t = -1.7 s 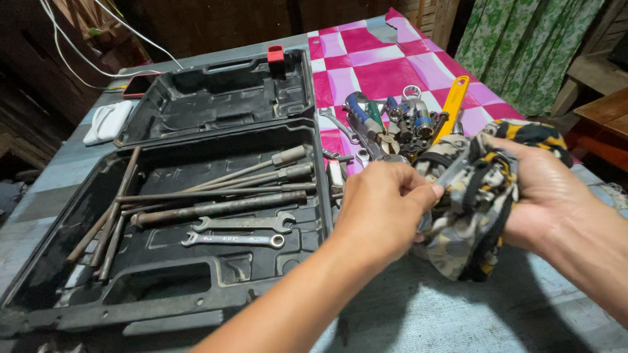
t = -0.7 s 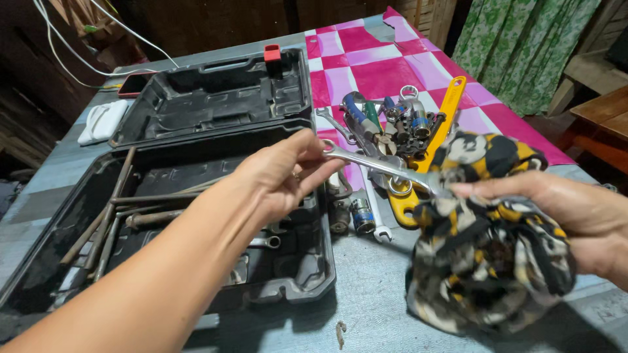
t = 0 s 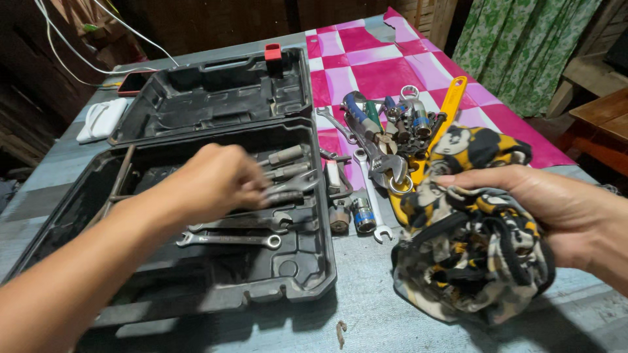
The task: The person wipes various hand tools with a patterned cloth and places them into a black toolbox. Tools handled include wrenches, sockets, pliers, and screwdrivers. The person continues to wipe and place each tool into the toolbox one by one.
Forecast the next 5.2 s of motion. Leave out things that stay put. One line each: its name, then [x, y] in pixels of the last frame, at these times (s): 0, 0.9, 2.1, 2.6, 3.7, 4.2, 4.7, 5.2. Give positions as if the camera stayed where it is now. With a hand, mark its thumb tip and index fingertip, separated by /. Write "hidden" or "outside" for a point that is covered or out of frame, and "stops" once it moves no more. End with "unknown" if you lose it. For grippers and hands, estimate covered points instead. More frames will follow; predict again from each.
black, yellow and white patterned cloth: [473, 233] [478, 238] [468, 218] [458, 193] [521, 247] [493, 238] [476, 214] [511, 223]
large chrome combination wrench: [275, 190] [239, 230] stops
slim chrome combination wrench: [372, 196] [372, 196] [381, 123] [437, 155] [421, 182] [417, 192] [400, 179] [255, 208]
left hand: [267, 205]/[267, 192] [380, 185]/[368, 164] [355, 114]/[342, 126] [416, 158]/[410, 182] [356, 157]/[368, 150] [394, 199]/[386, 188] [368, 200]/[368, 188] [239, 223]/[243, 205]
right hand: [445, 182]/[431, 196] [474, 191]/[455, 199] [503, 130]/[476, 136] [456, 117]/[435, 124] [471, 208]/[464, 239] [445, 200]/[431, 212] [437, 160]/[429, 169] [510, 152]/[485, 167]

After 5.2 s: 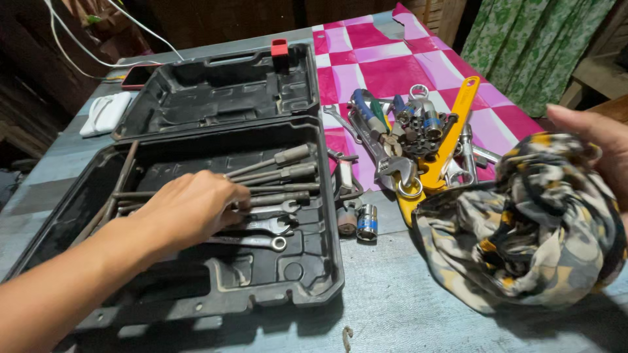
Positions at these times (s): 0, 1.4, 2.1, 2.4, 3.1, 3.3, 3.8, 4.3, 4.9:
black, yellow and white patterned cloth: [520, 227] [498, 230] [495, 230] [486, 231] [458, 210] [481, 199] [474, 208] [485, 188] [467, 185]
slim chrome combination wrench: [257, 210] hidden hidden hidden [236, 224] stops
chrome adjustable wrench: [378, 154] [394, 149] [387, 158] [384, 149] [461, 131] [456, 166] [455, 160] [452, 135] [458, 129]
left hand: [241, 224]/[245, 206] [360, 146]/[353, 137] [393, 135]/[339, 123] [372, 116]/[328, 122] [423, 187]/[419, 155] [415, 208]/[421, 175] [423, 209]/[428, 166] [414, 195]/[415, 146] [430, 190]/[437, 156]
right hand: [521, 154]/[494, 169] [477, 179]/[466, 195] [484, 176]/[458, 187] [498, 154]/[466, 164] [436, 138]/[420, 148] [485, 114]/[462, 129] [513, 115]/[464, 137] [526, 122]/[476, 115] [461, 130]/[447, 132]

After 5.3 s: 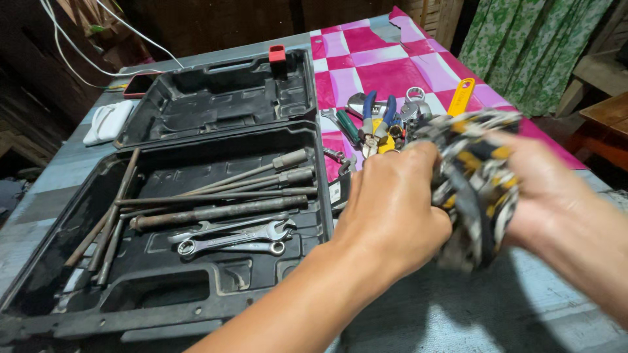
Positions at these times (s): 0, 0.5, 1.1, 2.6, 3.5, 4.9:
black, yellow and white patterned cloth: [473, 186] [462, 215] [470, 262] [484, 216] [486, 222] [473, 247]
chrome adjustable wrench: [439, 162] [425, 244] [387, 183] [434, 186] [449, 192] [443, 226]
left hand: [425, 205]/[427, 178] [430, 120]/[419, 140] [355, 115]/[359, 125] [427, 224]/[380, 225] [427, 228]/[403, 231] [387, 134]/[383, 172]
right hand: [468, 126]/[448, 131] [430, 157]/[417, 170] [440, 209]/[420, 220] [472, 147]/[460, 160] [501, 137]/[486, 146] [435, 190]/[419, 200]

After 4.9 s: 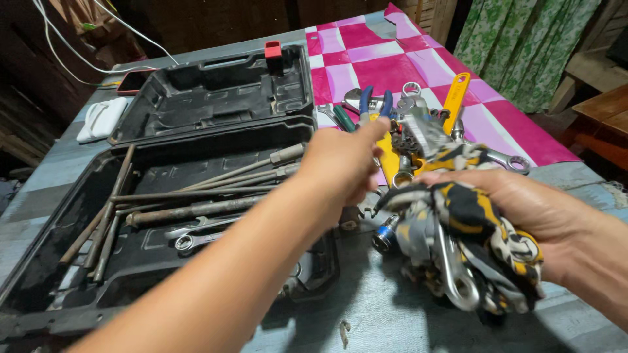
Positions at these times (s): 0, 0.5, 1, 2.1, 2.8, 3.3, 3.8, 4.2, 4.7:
black, yellow and white patterned cloth: [469, 235] [458, 251] [459, 255] [474, 245] [498, 242] [497, 239] [473, 216] [468, 205] [484, 202]
chrome adjustable wrench: [440, 216] [364, 168] [334, 178] [214, 209] stops
dark hex key: [371, 192] [371, 192] [371, 192] [371, 192] hidden hidden [459, 112] [454, 101] [454, 151]
left hand: [384, 125]/[381, 162] [329, 120]/[332, 136] [302, 156]/[304, 159] [168, 186]/[179, 180] [376, 179]/[370, 169] [382, 189]/[383, 184] [428, 163]/[426, 154] [448, 179]/[431, 175] [456, 166]/[440, 187]
right hand: [431, 180]/[416, 190] [398, 216]/[393, 228] [392, 228]/[392, 229] [418, 204]/[411, 221] [460, 176]/[443, 195] [478, 158]/[452, 174] [478, 143]/[458, 150] [444, 141]/[434, 149] [471, 131]/[474, 122]

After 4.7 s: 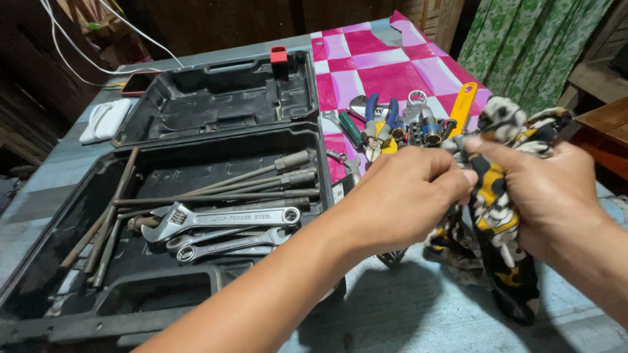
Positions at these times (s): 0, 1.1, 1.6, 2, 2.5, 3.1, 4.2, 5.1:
black, yellow and white patterned cloth: [493, 216] [490, 245] [486, 217] [471, 231] [517, 216] [511, 222] [488, 224] [485, 197]
dark hex key: [463, 165] [426, 160] [420, 179] [403, 179] [333, 190] [247, 204] stops
dull grey open-end wrench: [360, 197] [360, 197] [360, 197] [360, 197] [360, 197] hidden [364, 167] [458, 159]
left hand: [467, 181]/[449, 201] [421, 155]/[417, 152] [394, 178]/[390, 191] [379, 207]/[366, 198] [239, 204]/[247, 196] [383, 183]/[368, 164] [359, 140]/[359, 152] [442, 171]/[437, 178]
right hand: [480, 144]/[482, 135] [434, 180]/[424, 201] [466, 142]/[457, 155] [434, 166]/[422, 179] [494, 152]/[478, 168] [479, 160]/[468, 171] [518, 148]/[494, 149] [483, 124]/[448, 134]

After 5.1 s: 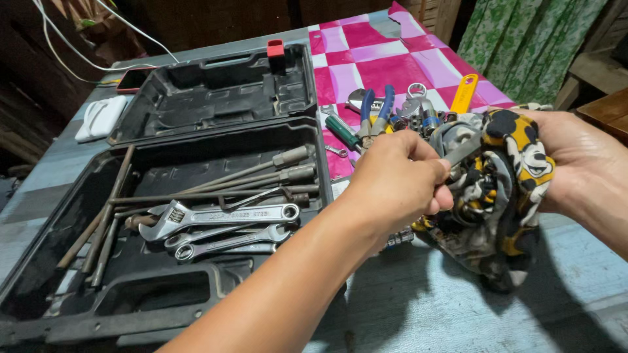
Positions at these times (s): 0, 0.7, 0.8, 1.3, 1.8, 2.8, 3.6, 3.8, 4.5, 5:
black, yellow and white patterned cloth: [488, 191] [479, 230] [491, 233] [513, 220] [488, 210] [469, 200] [456, 248] [448, 239] [520, 211] [503, 222]
dull grey open-end wrench: [461, 152] [427, 145] [417, 142] [454, 195] [463, 186] [435, 190] [378, 164] [368, 157] [221, 196] [221, 197]
left hand: [444, 165]/[440, 172] [425, 136]/[417, 154] [408, 126]/[403, 144] [405, 213]/[403, 223] [460, 211]/[458, 233] [442, 212]/[449, 234] [362, 136]/[367, 150] [351, 146]/[357, 159] [212, 179]/[219, 183] [383, 181]/[366, 172]
right hand: [486, 116]/[450, 127] [439, 166]/[421, 179] [444, 180]/[422, 200] [483, 159]/[471, 175] [485, 123]/[464, 145] [446, 151]/[429, 165] [420, 216]/[407, 214] [412, 211]/[398, 202] [507, 156]/[487, 172] [495, 163]/[469, 180]

